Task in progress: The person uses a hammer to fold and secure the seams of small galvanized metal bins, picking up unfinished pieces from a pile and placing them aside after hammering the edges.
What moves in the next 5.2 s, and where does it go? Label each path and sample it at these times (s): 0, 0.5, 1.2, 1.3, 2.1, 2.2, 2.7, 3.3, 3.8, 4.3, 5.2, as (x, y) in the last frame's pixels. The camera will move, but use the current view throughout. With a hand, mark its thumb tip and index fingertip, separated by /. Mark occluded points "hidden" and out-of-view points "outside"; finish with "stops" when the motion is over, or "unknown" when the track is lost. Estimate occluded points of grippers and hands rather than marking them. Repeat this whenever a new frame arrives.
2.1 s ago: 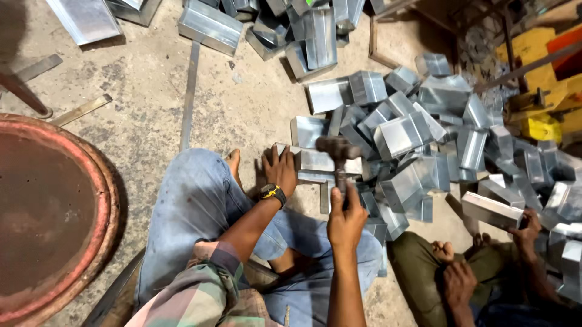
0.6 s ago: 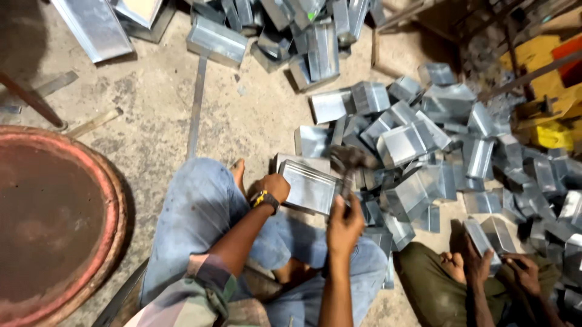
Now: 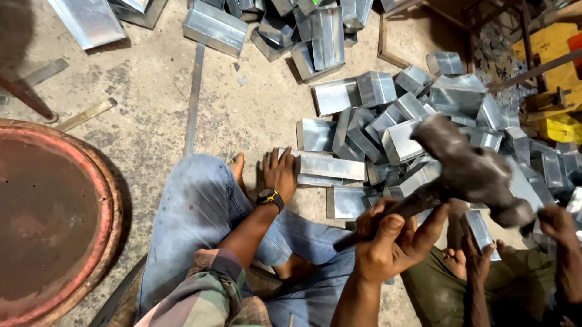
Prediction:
ball-peen hammer: (441, 186) (351, 169) (321, 174) (332, 175) (330, 175) (322, 174) (399, 202) (466, 235) (384, 207) (367, 211) (362, 215)
galvanized metal bin: (329, 169) (323, 163) (331, 165) (328, 166) (328, 161) (329, 165) (327, 146) (314, 168) (317, 169) (308, 167) hidden
left hand: (295, 168)/(292, 157) (291, 171)/(291, 152) (291, 163)/(290, 153) (291, 164)/(290, 153) (289, 169)/(288, 152) (289, 169)/(289, 152) (309, 148)/(302, 134) (315, 178)/(321, 157) (312, 175)/(322, 146) (285, 168)/(278, 173) (292, 147)/(281, 143)
right hand: (392, 220)/(437, 205) (343, 201)/(358, 179) (321, 203)/(329, 179) (330, 206)/(342, 184) (322, 202)/(332, 182) (319, 200)/(328, 180) (380, 227)/(403, 213) (436, 253)/(472, 246) (368, 232)/(388, 216) (356, 225)/(370, 216) (353, 226)/(366, 218)

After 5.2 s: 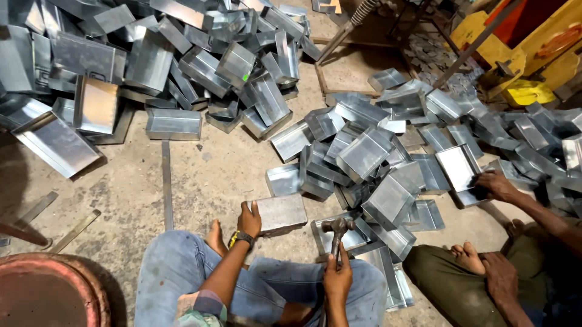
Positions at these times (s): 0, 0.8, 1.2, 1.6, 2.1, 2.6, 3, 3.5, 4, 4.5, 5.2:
ball-peen hammer: (336, 240) (335, 238) (332, 239) (333, 232) (311, 222) (329, 209) (337, 229) (334, 221) (326, 224) (322, 206) (337, 220)
galvanized metal bin: (365, 153) (356, 157) (292, 195) (279, 213) (281, 202) (279, 218) (276, 218) (277, 202) (279, 203) (276, 217) (277, 212)
left hand: (255, 201)/(247, 200) (365, 192)/(359, 178) (280, 222)/(281, 219) (286, 214)/(267, 188) (282, 205)/(271, 178) (276, 232)/(271, 194) (278, 199)/(271, 195) (286, 213)/(277, 180) (284, 216)/(282, 183) (279, 233)/(280, 196) (276, 212)/(280, 200)
right hand: (331, 254)/(342, 242) (328, 255)/(339, 241) (325, 256)/(337, 242) (327, 258)/(338, 241) (310, 246)/(317, 226) (321, 234)/(331, 218) (330, 247)/(341, 232) (329, 247)/(340, 230) (320, 245)/(326, 227) (316, 231)/(322, 218) (331, 247)/(341, 229)

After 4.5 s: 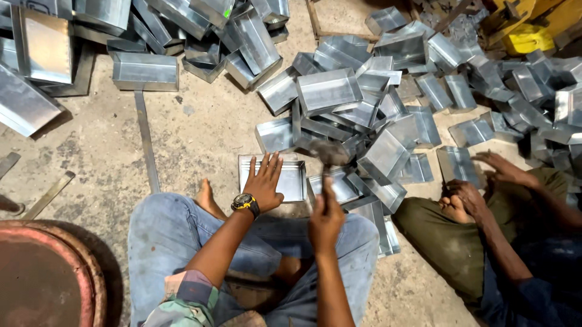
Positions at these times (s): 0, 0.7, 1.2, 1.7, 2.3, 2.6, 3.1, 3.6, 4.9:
ball-peen hammer: (327, 170) (340, 184) (337, 185) (358, 180) (298, 162) (400, 142) (308, 166) (334, 185) (337, 185)
galvanized metal bin: (274, 180) (276, 176) (273, 175) (280, 170) (288, 170) (296, 169) (294, 167) (284, 172) (285, 173)
left hand: (279, 197)/(279, 159) (276, 176)/(280, 163) (274, 176)/(274, 164) (275, 177)/(276, 163) (278, 183)/(271, 169) (276, 182)/(269, 169) (275, 180)/(272, 171) (274, 179)/(271, 163) (253, 183)/(249, 169)
right hand: (321, 196)/(327, 183) (334, 211)/(345, 193) (329, 211)/(338, 193) (349, 211)/(364, 190) (315, 189)/(312, 166) (357, 184)/(375, 169) (305, 202)/(313, 176) (328, 211)/(341, 186) (326, 212)/(342, 190)

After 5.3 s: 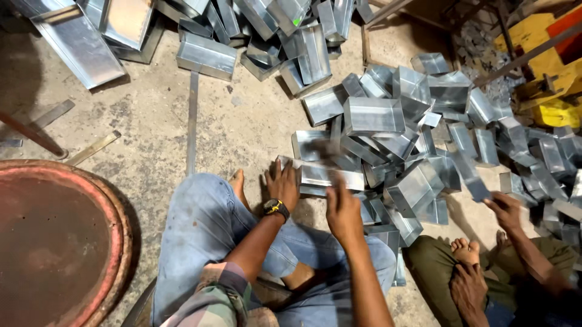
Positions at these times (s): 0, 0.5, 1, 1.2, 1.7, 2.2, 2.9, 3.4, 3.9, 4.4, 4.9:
ball-peen hammer: (331, 167) (315, 170) (325, 181) (336, 182) (310, 187) (365, 181) (336, 175) (323, 182) (379, 211) (364, 204) (387, 167)
galvanized metal bin: (329, 178) (328, 172) (324, 175) (308, 189) (310, 198) (324, 177) (322, 171) (325, 175) (293, 172) (302, 174) (320, 169)
left hand: (292, 184)/(291, 169) (294, 173)/(289, 161) (294, 172)/(286, 159) (286, 189)/(282, 192) (284, 187)/(278, 191) (293, 175)/(287, 163) (290, 172)/(286, 165) (289, 175)/(283, 165) (321, 185)/(314, 164) (311, 174)/(313, 169) (299, 178)/(296, 160)
right hand: (327, 187)/(333, 177) (323, 197)/(330, 172) (324, 205)/(334, 186) (331, 210)/(345, 192) (305, 208)/(315, 190) (352, 215)/(374, 194) (331, 206)/(338, 188) (320, 209)/(330, 191) (363, 230)/(380, 220) (353, 229)/(368, 216) (367, 199)/(386, 181)

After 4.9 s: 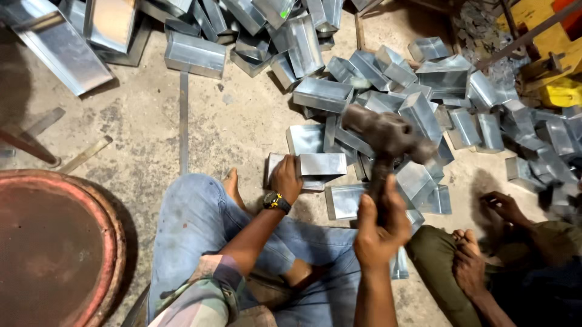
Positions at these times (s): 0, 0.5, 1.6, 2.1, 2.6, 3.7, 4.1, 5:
ball-peen hammer: (383, 162) (315, 163) (350, 195) (403, 183) (390, 154) (311, 169) (333, 183) (343, 201)
galvanized metal bin: (318, 165) (320, 165) (299, 172) (321, 172) (320, 170) (318, 165) (311, 163) hidden
left hand: (297, 175)/(293, 157) (297, 173)/(296, 160) (271, 171)/(263, 150) (288, 180)/(284, 163) (282, 176)/(281, 159) (281, 173)/(277, 157) (282, 178)/(276, 171) (272, 146)/(268, 155)
right hand: (363, 196)/(382, 177) (323, 196)/(329, 171) (343, 216)/(358, 201) (348, 174)/(370, 171) (357, 180)/(381, 165) (313, 203)/(316, 180) (325, 210)/(339, 195) (335, 223)/(348, 209)

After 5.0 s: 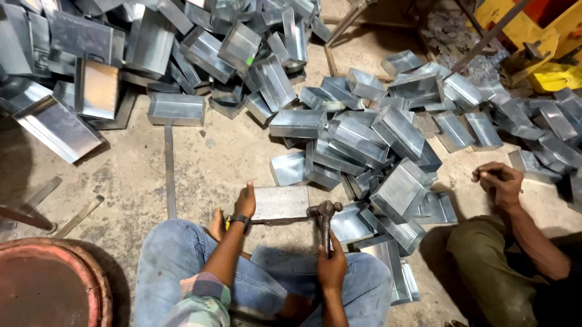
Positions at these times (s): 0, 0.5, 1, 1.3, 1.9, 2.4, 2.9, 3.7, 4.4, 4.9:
ball-peen hammer: (326, 224) (323, 234) (323, 234) (324, 235) (366, 227) (325, 222) (327, 201) (343, 213) (337, 215) (325, 212)
galvanized metal bin: (297, 124) (297, 124) (281, 150) (282, 199) (284, 192) (283, 192) (279, 209) (276, 197) (280, 201) (279, 208)
left hand: (249, 181)/(250, 190) (283, 157)/(269, 141) (286, 159)/(285, 156) (282, 218)/(285, 215) (287, 194)/(273, 170) (284, 202)/(276, 171) (281, 223)/(273, 185) (284, 202)/(268, 170) (285, 214)/(272, 177) (273, 198)/(275, 186)
right hand: (320, 249)/(331, 232) (318, 255)/(329, 237) (317, 255)/(327, 237) (321, 255)/(327, 243) (340, 258)/(364, 242) (321, 255)/(331, 239) (321, 233)/(330, 220) (331, 245)/(347, 228) (328, 251)/(344, 234) (322, 242)/(333, 226)

